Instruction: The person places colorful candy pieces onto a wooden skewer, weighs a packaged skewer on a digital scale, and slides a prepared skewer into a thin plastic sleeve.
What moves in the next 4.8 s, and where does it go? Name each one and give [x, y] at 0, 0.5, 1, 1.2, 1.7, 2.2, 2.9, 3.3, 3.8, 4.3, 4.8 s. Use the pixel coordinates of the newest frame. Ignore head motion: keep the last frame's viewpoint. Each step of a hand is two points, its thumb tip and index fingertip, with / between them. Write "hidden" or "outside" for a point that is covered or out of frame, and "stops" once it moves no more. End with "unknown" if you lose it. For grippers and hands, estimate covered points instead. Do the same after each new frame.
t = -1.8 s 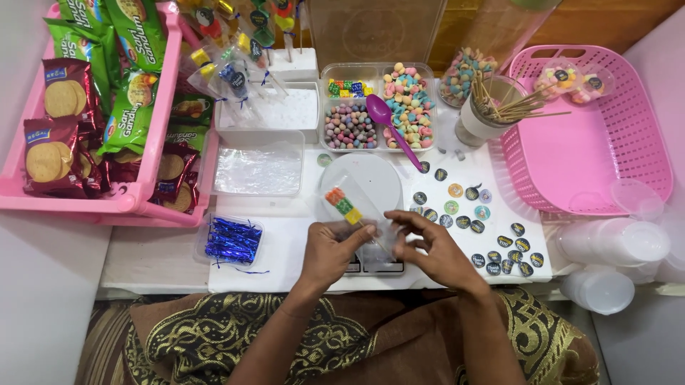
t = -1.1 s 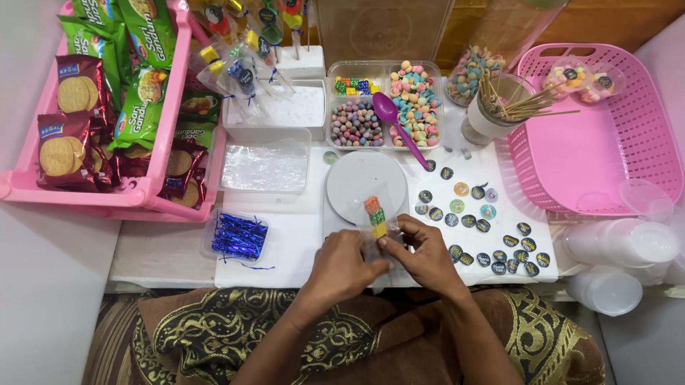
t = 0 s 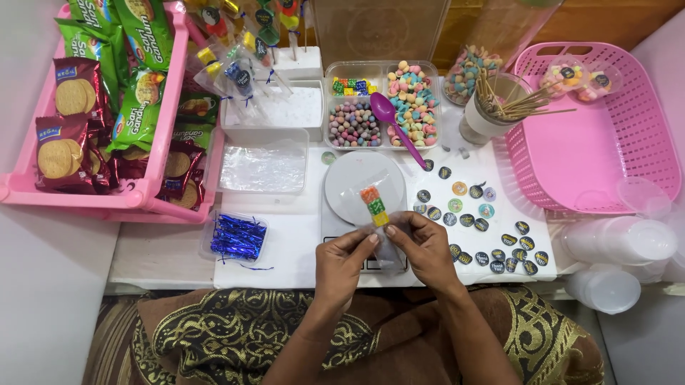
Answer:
candy skewer in clear plastic sleeve: [380, 217] [379, 218] [379, 219] [376, 223] [375, 222] [370, 223] [369, 214] [377, 219] [355, 213] [361, 215] [353, 212]
left hand: [378, 238]/[381, 232] [379, 234]/[380, 224] [383, 236]/[386, 233] [389, 242]/[389, 240] [388, 236]/[389, 236] [384, 234]/[380, 234] [382, 225]/[384, 226] [387, 234]/[386, 231] [375, 224]/[375, 225] [386, 228]/[381, 225] [381, 219]/[377, 220]
right hand: [387, 230]/[385, 226] [385, 229]/[386, 226] [390, 234]/[412, 193] [390, 236]/[421, 199] [403, 232]/[408, 223] [382, 236]/[385, 229] [380, 233]/[376, 226] [386, 237]/[385, 227] [369, 242]/[369, 221] [386, 231]/[378, 222] [375, 225]/[368, 222]

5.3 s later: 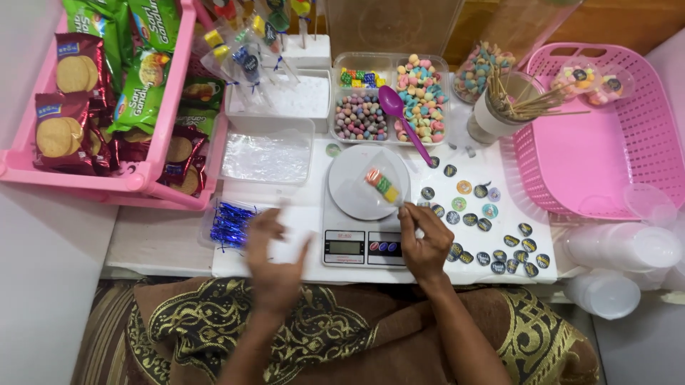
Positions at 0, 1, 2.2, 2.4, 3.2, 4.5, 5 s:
candy skewer in clear plastic sleeve: [390, 194] [393, 195] [377, 201] stops
blue metallic twist tie: hidden hidden [381, 216] [379, 220] [391, 208] [396, 199] [397, 200]
left hand: [311, 235]/[284, 206] [255, 221]/[255, 217] [371, 212]/[375, 215] [372, 210]/[378, 217] [391, 217]/[384, 222] [386, 219]/[388, 221] [387, 213]/[389, 224]
right hand: [405, 207]/[399, 202] [409, 210]/[403, 204] [392, 219]/[385, 218] [390, 220]/[383, 218] [394, 216]/[387, 204] [397, 218]/[394, 207] [393, 217]/[388, 212]

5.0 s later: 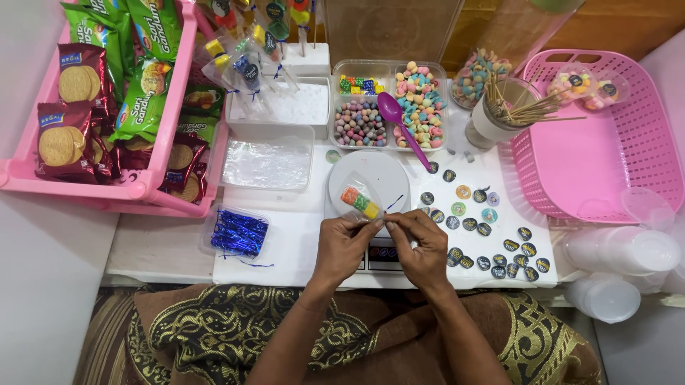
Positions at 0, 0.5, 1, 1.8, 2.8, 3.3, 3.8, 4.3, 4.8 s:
candy skewer in clear plastic sleeve: [368, 209] [369, 208] [372, 203] [379, 200] hidden hidden [376, 202] [383, 202] [374, 202]
blue metallic twist tie: [393, 204] [390, 215] [384, 213] [388, 214] hidden hidden [388, 212] [394, 214] [382, 216]
left hand: [383, 217]/[385, 228] [385, 222]/[383, 217] [384, 218]/[384, 222] [385, 217]/[388, 219] [391, 190]/[392, 197] [364, 211]/[370, 194] [336, 208]/[329, 196] [388, 218]/[388, 216] [382, 215]/[388, 223]
right hand: [389, 221]/[384, 216] [389, 226]/[390, 207] [390, 221]/[387, 211] [396, 220]/[393, 208] [403, 222]/[393, 221] [376, 235]/[364, 234] [399, 219]/[391, 215] [399, 221]/[396, 215] [396, 220]/[386, 215]

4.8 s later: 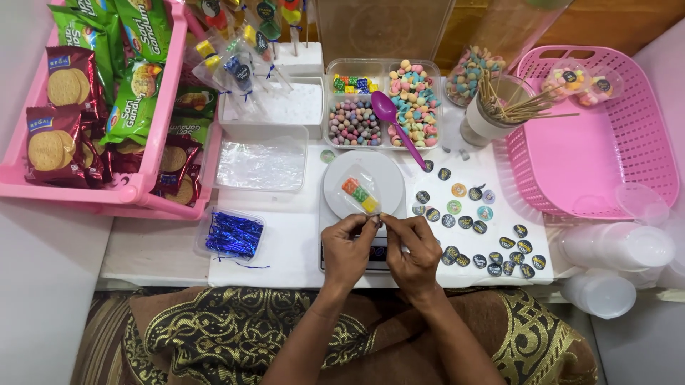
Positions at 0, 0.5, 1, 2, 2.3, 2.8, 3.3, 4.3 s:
candy skewer in clear plastic sleeve: [368, 203] [373, 199] [371, 201] [379, 204] [378, 200] stops
left hand: [377, 216]/[383, 224] [379, 216]/[385, 221] [374, 218]/[376, 224] [381, 219]/[383, 227] [362, 209]/[372, 217] [384, 215]/[384, 213] [375, 210]/[382, 233] [397, 228]/[384, 200]
right hand: [391, 221]/[381, 216] [394, 218]/[386, 210] [387, 220]/[381, 211] [395, 221]/[391, 211] [393, 221]/[388, 213] [397, 219]/[392, 212] stops

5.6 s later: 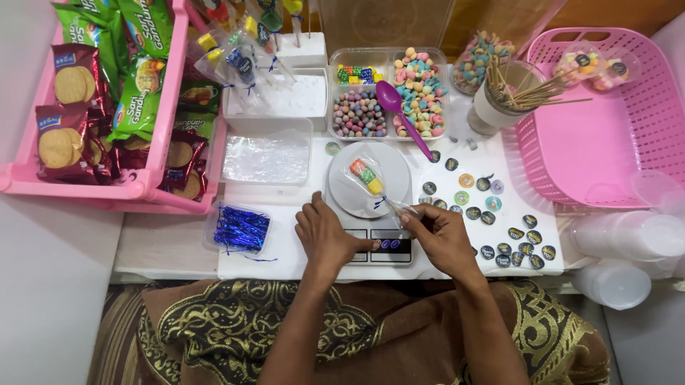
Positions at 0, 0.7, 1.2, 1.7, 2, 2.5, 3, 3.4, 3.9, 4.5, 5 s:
candy skewer in clear plastic sleeve: [375, 186] [378, 172] [362, 181] [361, 171] [359, 177] stops
blue metallic twist tie: [379, 201] [381, 188] [370, 194] [367, 185] [365, 189] stops
left hand: [375, 246]/[321, 192] [307, 198]/[312, 208] [308, 195]/[315, 211] stops
right hand: [403, 218]/[397, 218] [403, 204]/[397, 207] [403, 210]/[390, 192] [399, 213]/[401, 184] [396, 217]/[405, 188] [429, 187]/[418, 191] [423, 189]/[412, 190] [422, 189]/[410, 190] [418, 189]/[411, 190] [409, 193]/[411, 192] [410, 192]/[410, 190]

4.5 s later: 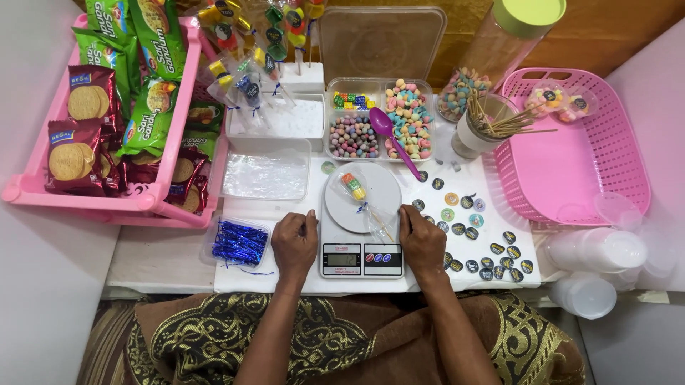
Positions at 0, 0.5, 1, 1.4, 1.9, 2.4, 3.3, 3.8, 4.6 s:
left hand: [309, 212]/[314, 227] [310, 212]/[315, 227] [309, 211]/[315, 227] [349, 241]/[317, 210] [372, 256]/[321, 211] [339, 228]/[320, 211] [310, 242]/[322, 225] stops
right hand: [402, 209]/[404, 208] [402, 208]/[403, 207] [403, 209]/[403, 207] [402, 210]/[404, 207] [401, 209]/[403, 207] [402, 209]/[403, 205] [418, 213]/[415, 208] [401, 222]/[391, 244] [464, 205]/[465, 198]

